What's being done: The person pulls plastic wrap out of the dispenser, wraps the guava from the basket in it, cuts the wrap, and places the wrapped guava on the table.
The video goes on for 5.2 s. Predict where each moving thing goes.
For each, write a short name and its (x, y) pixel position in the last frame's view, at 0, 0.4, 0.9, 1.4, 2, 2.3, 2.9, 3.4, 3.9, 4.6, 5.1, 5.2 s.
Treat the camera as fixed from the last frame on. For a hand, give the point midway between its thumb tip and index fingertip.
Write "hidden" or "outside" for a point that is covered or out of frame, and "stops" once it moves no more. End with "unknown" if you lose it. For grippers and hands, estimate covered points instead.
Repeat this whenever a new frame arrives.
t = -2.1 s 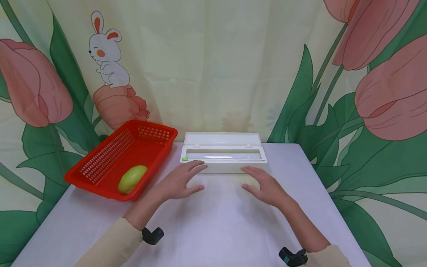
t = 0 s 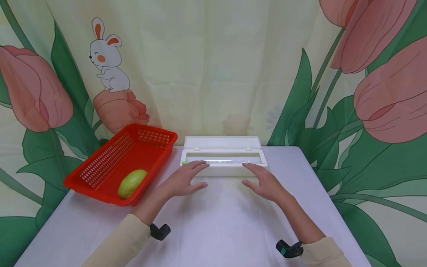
left hand: (210, 177) (209, 174) (209, 173) (209, 172) (208, 171) (208, 168) (205, 167) (203, 166) (203, 163) (199, 158) stops

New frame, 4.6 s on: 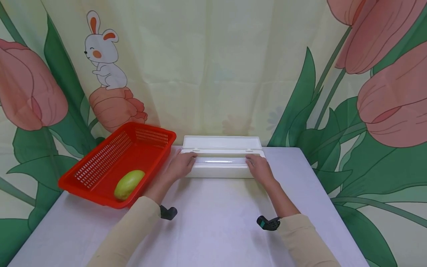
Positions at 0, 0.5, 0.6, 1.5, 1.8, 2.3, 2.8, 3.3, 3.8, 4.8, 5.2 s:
left hand: (199, 159) (196, 158) (196, 158) (195, 158) (195, 158) (194, 159) (193, 159) (193, 160) (193, 162) (190, 159) (190, 158)
right hand: (248, 159) (249, 159) (250, 159) (252, 159) (252, 159) (254, 161) (253, 163) (255, 163) (257, 164) (260, 163) (260, 165)

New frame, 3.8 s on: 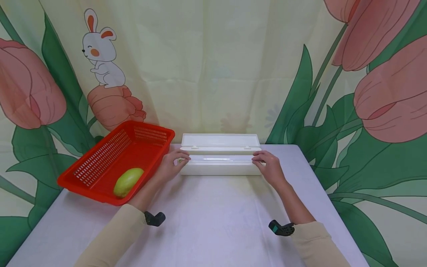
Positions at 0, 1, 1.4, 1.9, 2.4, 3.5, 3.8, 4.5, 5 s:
right hand: (255, 161) (257, 160) (258, 162) (259, 160) (260, 160) (261, 161) (263, 160) stops

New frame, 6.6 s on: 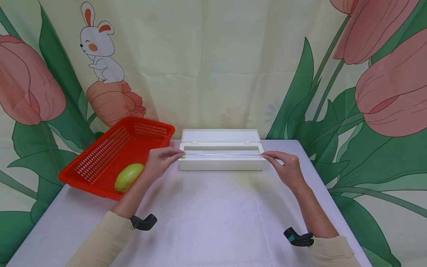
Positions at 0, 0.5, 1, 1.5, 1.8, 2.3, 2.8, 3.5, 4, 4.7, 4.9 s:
left hand: (184, 153) (183, 153) (182, 154) (182, 155) (181, 154) (181, 155) (181, 156) (180, 158) (179, 159) stops
right hand: (268, 156) (269, 155) (270, 156) (272, 157) (272, 158) (273, 159) (275, 159) (277, 161) (278, 162) (280, 164) (281, 165)

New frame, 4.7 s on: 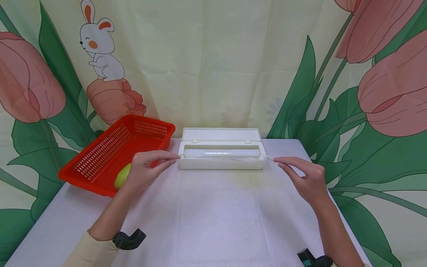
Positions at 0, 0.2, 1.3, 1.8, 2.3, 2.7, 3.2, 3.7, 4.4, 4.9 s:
clear plastic wrap: (225, 156) (225, 156) (225, 159) (225, 160) (225, 160) (225, 162) (225, 163) (224, 164) (225, 167) (224, 169)
left hand: (177, 159) (177, 160) (173, 164) (170, 165) (169, 166) (167, 168) (164, 170) (163, 171) (160, 174) (156, 177)
right hand: (282, 164) (283, 165) (286, 168) (290, 169) (293, 172) (294, 173) (295, 176) (298, 178) (304, 182) (308, 186)

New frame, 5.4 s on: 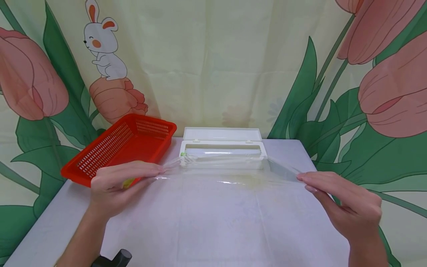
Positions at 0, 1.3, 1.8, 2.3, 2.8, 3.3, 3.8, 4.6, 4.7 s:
clear plastic wrap: (226, 169) (226, 166) (225, 164) (225, 166) (225, 168) (224, 171) (223, 173) (223, 177) (223, 177)
left hand: (156, 178) (160, 174) (164, 171) (169, 171) (173, 171) (176, 173) (177, 174) (175, 179) (175, 180)

